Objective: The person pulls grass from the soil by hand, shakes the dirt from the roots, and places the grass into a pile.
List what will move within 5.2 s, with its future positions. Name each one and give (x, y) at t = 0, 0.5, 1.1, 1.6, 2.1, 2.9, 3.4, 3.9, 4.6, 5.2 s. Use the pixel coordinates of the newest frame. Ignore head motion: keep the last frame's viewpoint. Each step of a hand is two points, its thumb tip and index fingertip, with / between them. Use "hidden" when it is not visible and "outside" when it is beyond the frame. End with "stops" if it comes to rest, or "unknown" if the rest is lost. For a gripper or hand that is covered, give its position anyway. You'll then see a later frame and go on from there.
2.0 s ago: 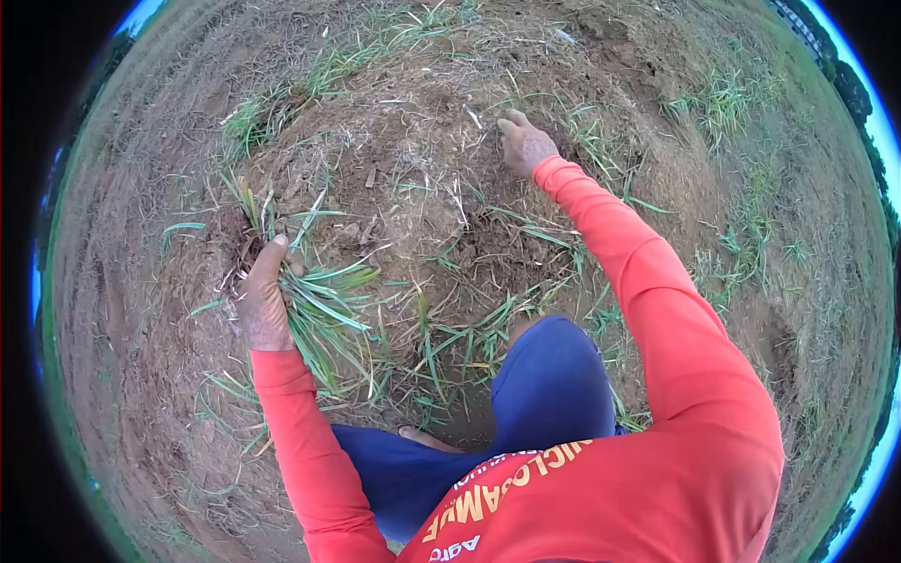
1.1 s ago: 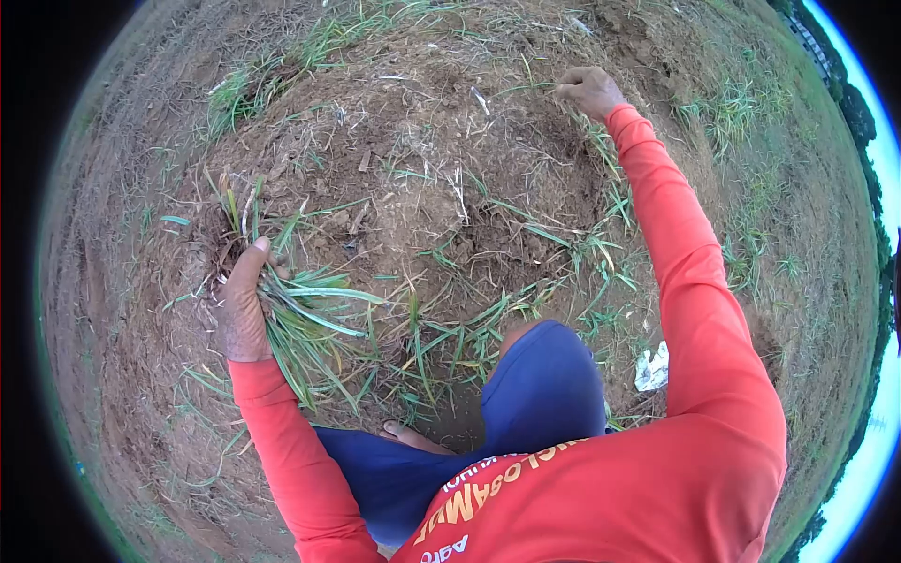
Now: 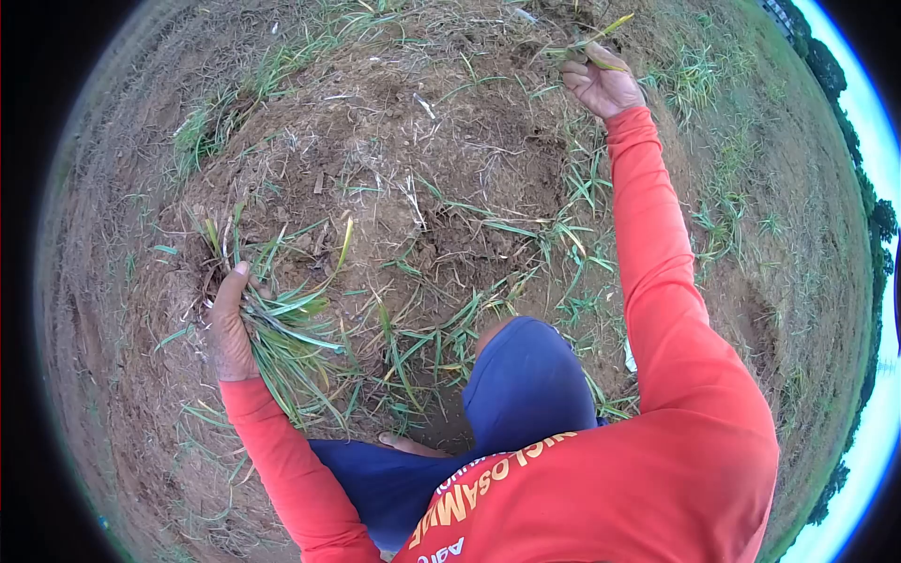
large bunch of green grass with roots: (262, 310) (320, 302) (300, 288) (271, 310) (280, 304) (281, 311) (291, 285) (281, 295) (273, 299) (268, 301)
grass sprig with a yellow blade: (584, 42) (497, 118) hidden hidden hidden hidden hidden hidden hidden hidden
left hand: (238, 264)/(246, 276) (306, 250)/(313, 256) (279, 252)/(288, 249) (250, 267)/(261, 270) (261, 259)/(268, 263) (254, 265)/(266, 272) (268, 240)/(277, 247) (258, 252)/(266, 257) (252, 258)/(258, 261) (250, 261)/(258, 261)
right hand: (573, 43)/(571, 53) (496, 105)/(500, 107) (489, 167)/(483, 160) (566, 130)/(561, 128) (591, 104)/(592, 107) (570, 147)/(574, 146) (569, 152)/(574, 155) (584, 156)/(587, 155) (561, 179)/(560, 164) (560, 169)/(563, 168)

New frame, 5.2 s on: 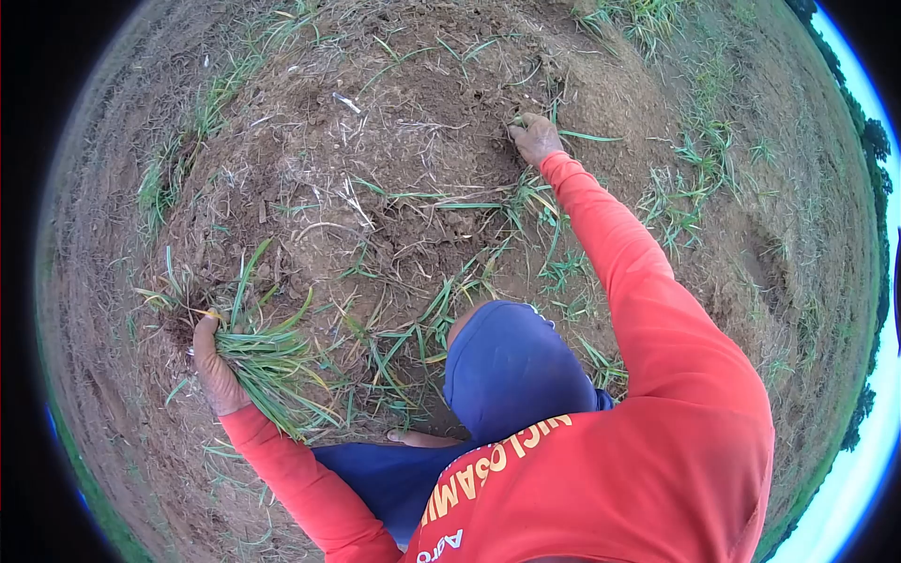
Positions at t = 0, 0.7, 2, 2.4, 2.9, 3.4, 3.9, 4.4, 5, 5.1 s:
large bunch of green grass with roots: (234, 346) (234, 346) (230, 358) (241, 363) (280, 293) (596, 139) (439, 194) (103, 276) (116, 280) (118, 281)
small grass tuft with muddy roots: (515, 129) (544, 132) (598, 125) (520, 106) hidden hidden hidden hidden hidden hidden
left hand: (207, 316)/(215, 312) (204, 313)/(212, 311) (198, 329)/(206, 324) (206, 336)/(213, 327) (223, 325)/(239, 278) (297, 387)/(289, 348) (252, 400)/(248, 369) (153, 447)/(155, 436) (156, 412)/(165, 407) (161, 405)/(168, 398)
right hand: (511, 129)/(516, 126) (551, 130)/(556, 121) (602, 133)/(600, 126) (519, 111)/(520, 112) (255, 326)/(231, 265) (579, 126)/(577, 133) (401, 245)/(378, 187) (104, 291)/(72, 279) (304, 190)/(303, 181) (357, 179)/(356, 171)

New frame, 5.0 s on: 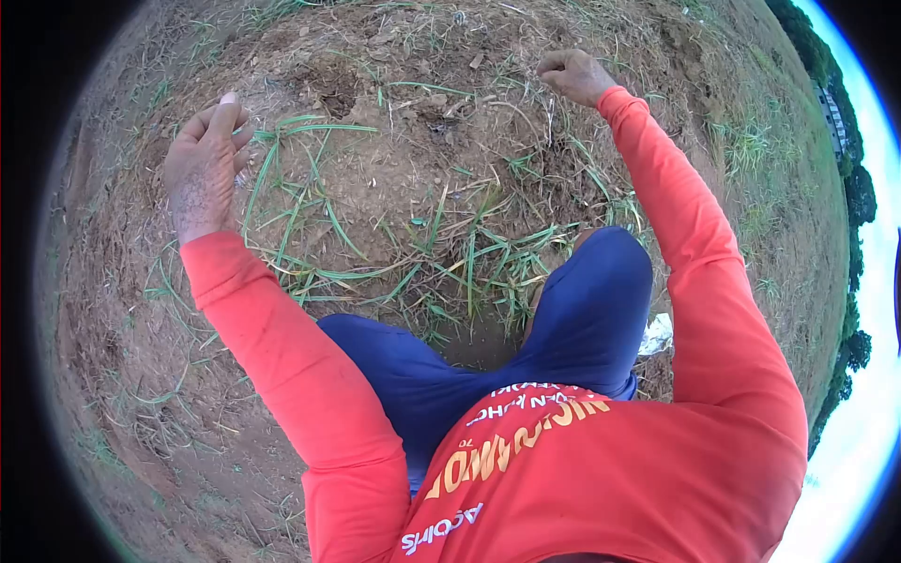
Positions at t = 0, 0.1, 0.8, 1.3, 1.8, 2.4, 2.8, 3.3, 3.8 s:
small bunch of grass and dry stalks: hidden hidden hidden (588, 131) (649, 102) (592, 112) (463, 89) (431, 83) (426, 83)
left hand: (233, 96)/(237, 108) (256, 91)/(257, 102) (347, 80)/(330, 91) (352, 82)/(334, 93) (372, 82)/(355, 90) (550, 138)/(515, 90) (485, 102)/(476, 119) (458, 91)/(438, 105) (451, 93)/(422, 111)
right hand: (545, 78)/(540, 72) (573, 106)/(569, 101) (571, 141)/(570, 134) (588, 133)/(591, 135) (649, 105)/(643, 105) (602, 116)/(596, 121) (537, 161)/(532, 143) (523, 163)/(524, 157) (549, 157)/(550, 155)

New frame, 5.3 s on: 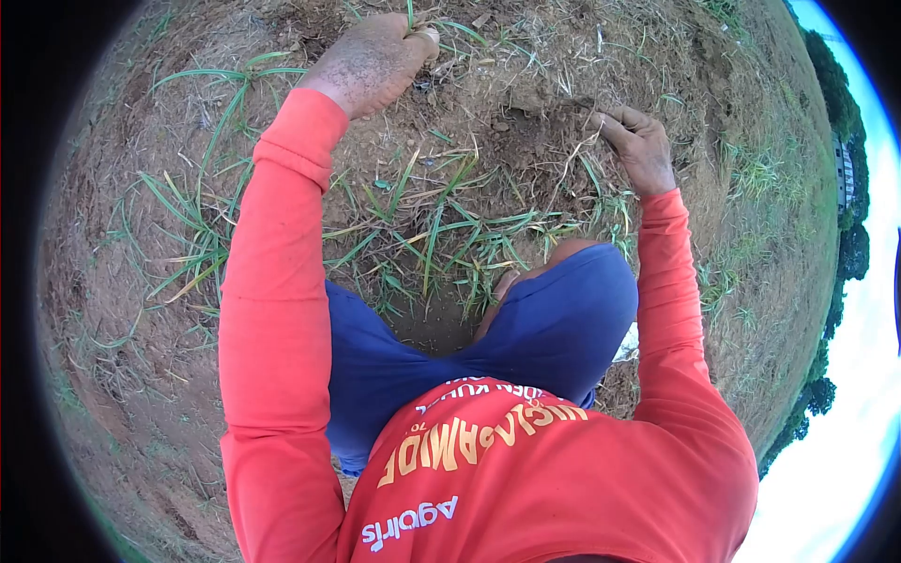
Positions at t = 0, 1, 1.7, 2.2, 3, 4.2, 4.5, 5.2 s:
small bunch of grass and dry stalks: (420, 28) (360, 30) (321, 35) (364, 27) (399, 83) (373, 70) (337, 80) (357, 69)
green grass sprig: hidden hidden hidden hidden (622, 207) (625, 206) (629, 208) (662, 222)
left hand: (435, 42)/(414, 54) outside/(361, 15) outside/(330, 1) outside/(389, 15) (430, 35)/(423, 50) (411, 33)/(402, 39) (368, 36)/(368, 47) (390, 29)/(387, 38)
right hand: (598, 121)/(596, 127) (512, 52)/(511, 25) (537, 22)/(540, 15) (577, 39)/(575, 41) (633, 180)/(632, 174) (598, 202)/(598, 207) (601, 209)/(600, 213) (676, 222)/(672, 225)

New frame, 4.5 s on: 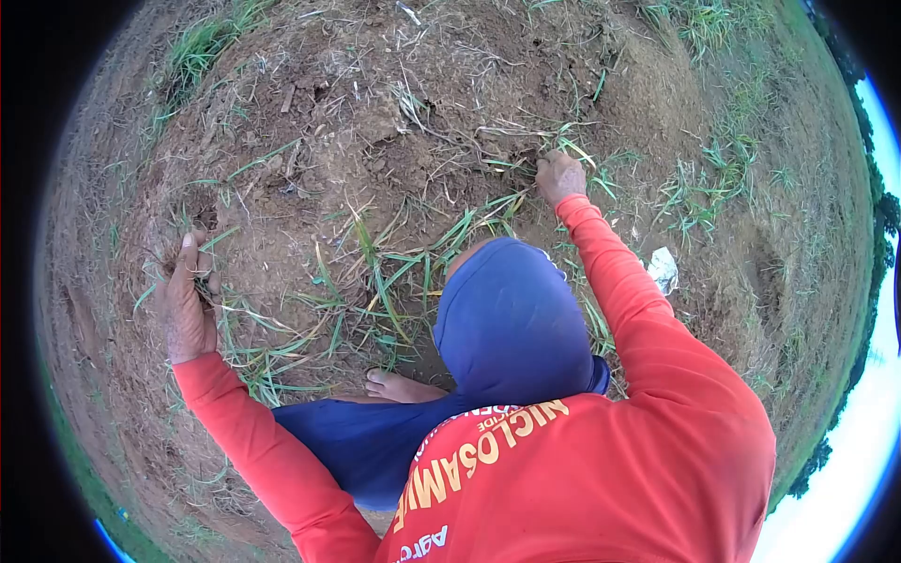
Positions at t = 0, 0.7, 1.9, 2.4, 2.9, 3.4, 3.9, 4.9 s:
small bunch of grass and dry stalks: (200, 279) (208, 256) (302, 211) (235, 262) (231, 267) (247, 227) (283, 200) (206, 278)
green grass sprig: (566, 146) (588, 151) hidden hidden hidden hidden hidden hidden
grass sprig with dry stems: hidden hidden (561, 133) (576, 128) (577, 124) (599, 90) (362, 29) hidden
left hand: (189, 240)/(202, 236) (200, 216)/(212, 212) (298, 165)/(301, 166) (219, 215)/(225, 208) (216, 223)/(222, 215) (231, 174)/(242, 182) (247, 159)/(292, 148) (104, 261)/(108, 262)
right hand: (543, 163)/(547, 167) (611, 137)/(614, 141) (562, 149)/(577, 129) (556, 136)/(565, 140) (569, 136)/(575, 140) (590, 88)/(596, 93) (355, 45)/(350, 51) (374, 255)/(380, 257)

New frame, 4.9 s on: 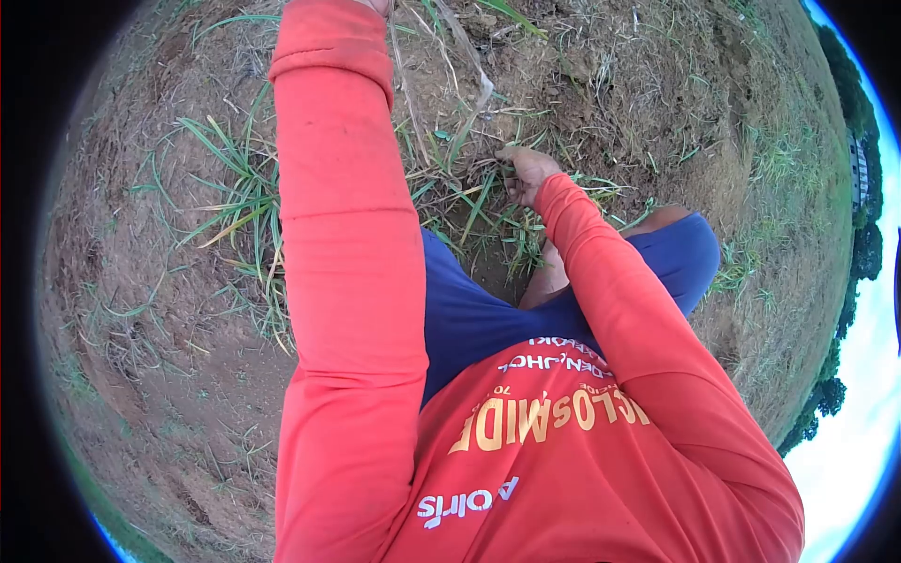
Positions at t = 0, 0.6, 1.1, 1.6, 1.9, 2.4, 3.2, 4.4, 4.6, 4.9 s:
small bunch of grass and dry stalks: (443, 21) (447, 22) (446, 21) (458, 24) (423, 12) (406, 13) (242, 3) (177, 51) (184, 50) (207, 34)
wisp of dry grass roots: hidden hidden hidden hidden hidden hidden (526, 25) outside outside outside
right hand: (499, 152)/(502, 158) (482, 157)/(480, 166) (491, 182)/(494, 179) (564, 166)/(567, 172) (549, 97)/(560, 112) (549, 120)/(553, 126) outside outside outside outside

